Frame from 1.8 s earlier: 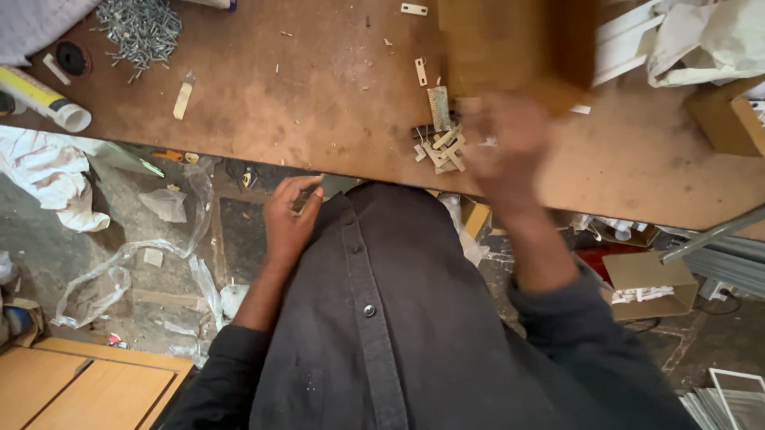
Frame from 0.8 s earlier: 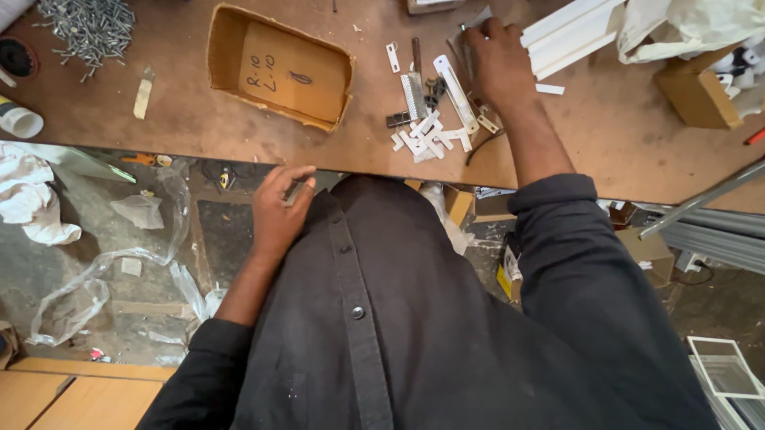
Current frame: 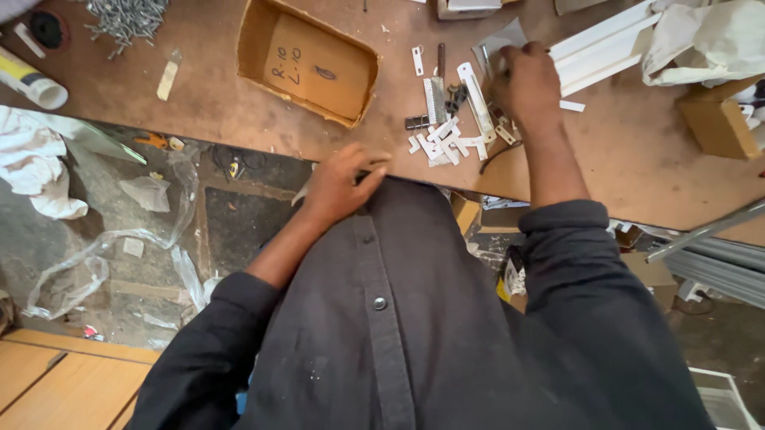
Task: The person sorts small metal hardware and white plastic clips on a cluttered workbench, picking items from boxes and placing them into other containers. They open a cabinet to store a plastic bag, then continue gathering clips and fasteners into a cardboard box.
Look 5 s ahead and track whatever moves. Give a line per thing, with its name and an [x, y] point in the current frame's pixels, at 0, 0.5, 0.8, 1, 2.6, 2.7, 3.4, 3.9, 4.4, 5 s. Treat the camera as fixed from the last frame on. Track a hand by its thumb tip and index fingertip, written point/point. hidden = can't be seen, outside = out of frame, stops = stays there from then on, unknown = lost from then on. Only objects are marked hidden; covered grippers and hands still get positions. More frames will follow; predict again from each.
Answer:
small metal roller with dark centre: hidden hidden hidden [510, 101] [310, 87] stops
small metal roller with dark centre: [505, 117] [505, 117] [505, 117] [505, 117] [505, 117] [505, 117] [505, 117] [499, 113] [403, 75] [289, 29]
short white plastic bar: [571, 106] [571, 106] [571, 106] [571, 106] [571, 106] [571, 106] [530, 137] [511, 122] [367, 81] [331, 90]
left hand: [381, 172]/[383, 158] [379, 171]/[381, 159] [370, 166]/[372, 156] [366, 158]/[368, 146] [347, 126]/[348, 102] [355, 132]/[357, 112] [411, 142]/[423, 119] [405, 133]/[421, 127] [400, 138]/[408, 117] [334, 111]/[328, 97]
right hand: [506, 74]/[503, 54] [506, 90]/[505, 73] [519, 81]/[528, 66] [514, 94]/[518, 78] unknown

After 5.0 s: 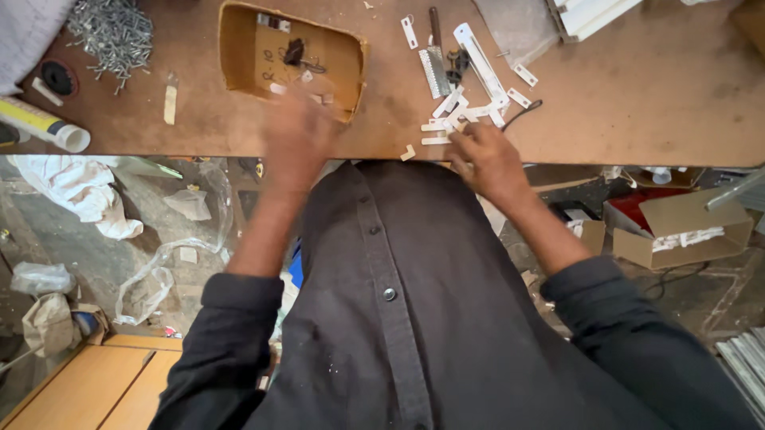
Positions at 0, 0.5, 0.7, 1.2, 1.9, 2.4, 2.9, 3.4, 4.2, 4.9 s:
short white plastic bar: [317, 84] [289, 97] stops
long white window latch: [480, 64] [480, 64] [480, 64] [480, 64] [512, 119] [481, 151] [482, 156] [447, 197] [352, 133] [309, 69]
ribbed silver metal strip: [434, 72] [434, 72] [434, 72] hidden hidden hidden hidden hidden [317, 67] [261, 63]
bunch of white plastic clips: [448, 117] [453, 106] [449, 99] [373, 87] [277, 72] [277, 72] [277, 72] [277, 72] hidden hidden
left hand: [328, 104]/[319, 91] [405, 152]/[407, 138] [394, 135]/[394, 119] [303, 100]/[294, 85] [439, 45]/[436, 47] [431, 52]/[429, 53] [439, 59]/[437, 58] [436, 72]/[436, 68] [291, 56]/[291, 47] [252, 107]/[253, 89]
right hand: [450, 155]/[453, 133] [455, 125]/[456, 115] [447, 106]/[451, 97] [393, 67]/[397, 48] [515, 133]/[519, 123] [484, 164]/[486, 154] [484, 164]/[487, 156] [447, 207]/[453, 199] [346, 161]/[362, 150] [415, 115]/[430, 101]

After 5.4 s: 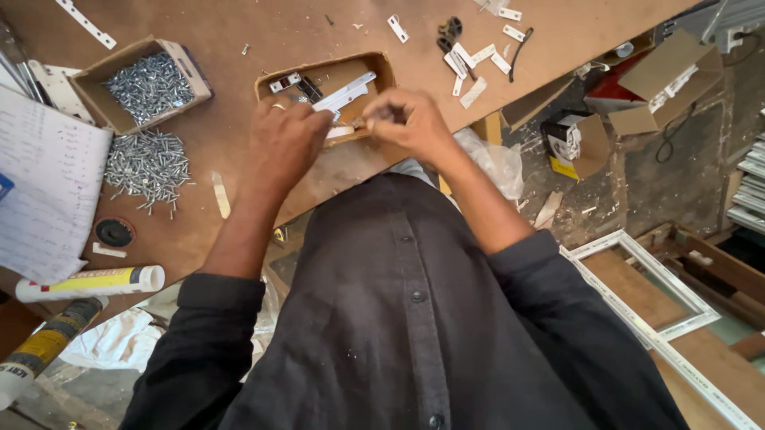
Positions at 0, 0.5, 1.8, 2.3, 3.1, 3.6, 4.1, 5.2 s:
rusty flat metal file: [362, 123] [351, 108] [351, 108] hidden hidden hidden hidden hidden
cluster of small dark wheels: [449, 33] [449, 36] [351, 107] stops
bunch of small white plates: [459, 61] [459, 61] [459, 61] [452, 66] [441, 74] [431, 67] [440, 86] [394, 109]
small white two-hole plate: hidden hidden [497, 63] [497, 63] [492, 59] [527, 26] [501, 42] hidden
left hand: [326, 124]/[328, 119] [332, 142]/[327, 128] [450, 146]/[444, 128] [447, 75]/[451, 58] [449, 82]/[436, 80] [449, 59]/[443, 51] [448, 90]/[436, 88] [411, 91]/[404, 97]
right hand: [379, 123]/[374, 114] [445, 45]/[443, 17] [487, 30]/[488, 16] [505, 26]/[506, 10] [494, 63]/[496, 61] [491, 40]/[501, 35] [486, 60]/[493, 47] outside

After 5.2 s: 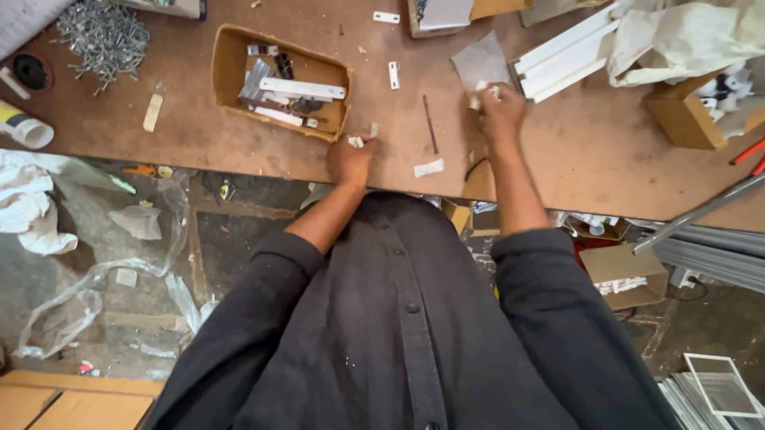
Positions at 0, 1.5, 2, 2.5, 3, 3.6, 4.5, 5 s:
left hand: [380, 138]/[373, 139] [161, 138]/[157, 129] [173, 116]/[169, 109] [143, 121]/[142, 116] unknown
right hand: [479, 82]/[475, 85] [398, 79]/[402, 74] [389, 81]/[397, 78] [389, 75]/[396, 76] [369, 173]/[378, 175] [375, 225]/[380, 225] [380, 228]/[387, 228] [376, 231]/[384, 230]

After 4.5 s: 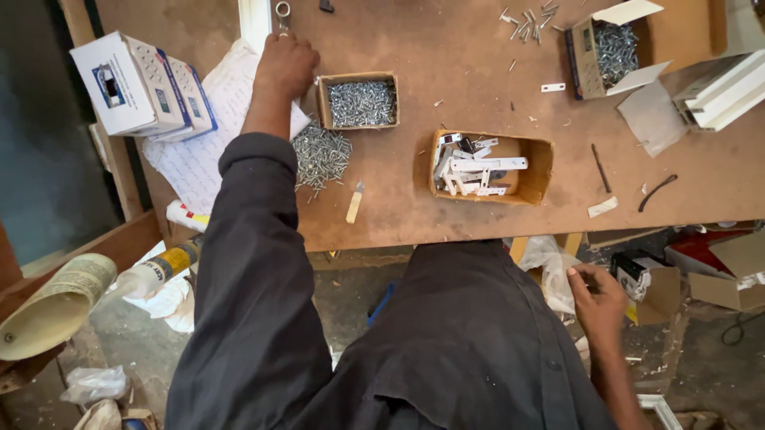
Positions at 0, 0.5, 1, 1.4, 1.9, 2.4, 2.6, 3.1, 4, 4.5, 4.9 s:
long white strip with holes: hidden hidden hidden [325, 33] [329, 40] [328, 24] [435, 133] hidden hidden hidden hidden
curved black rubber strip: [655, 190] [655, 190] [655, 190] [655, 190] [655, 190] [655, 190] [655, 190] [655, 190] [645, 203] [630, 180] [506, 166]
thin dark metal rod: [601, 167] [601, 167] [601, 167] [601, 167] [601, 167] [601, 167] [601, 167] [595, 164] [502, 177] hidden hidden
left hand: [310, 68]/[314, 58] [306, 82]/[314, 75] outside outside [333, 5]/outside outside [434, 112]/[435, 97] [427, 198]/[422, 186] [467, 274]/[460, 266] [481, 280]/[473, 270] [473, 291]/[462, 280]
right hand: [572, 272]/[576, 269] [566, 275]/[571, 272] [564, 288]/[568, 285] [581, 307]/[584, 306] [577, 307]/[582, 306] [570, 304]/[573, 304] [573, 280]/[577, 280] [596, 181]/[605, 177] [657, 191]/[650, 187] [639, 193]/[639, 181] [526, 141]/[531, 132]

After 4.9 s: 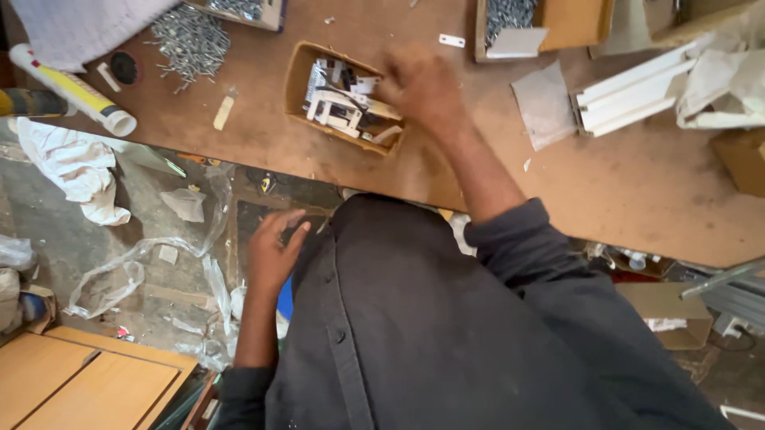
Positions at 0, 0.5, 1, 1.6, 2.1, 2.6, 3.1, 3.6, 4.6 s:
left hand: [306, 225]/[300, 212] [310, 230]/[303, 216] [312, 227]/[307, 214] [303, 251]/[295, 238] [288, 238]/[282, 225] [304, 230]/[300, 216] [321, 221]/[317, 207] [296, 244]/[290, 231] [289, 124]/[288, 120]
right hand: [389, 81]/[395, 72] [428, 42]/[424, 35] outside outside outside [388, 89]/[391, 76] [621, 43]/[626, 46] [404, 42]/[400, 34] [359, 113]/[360, 93]

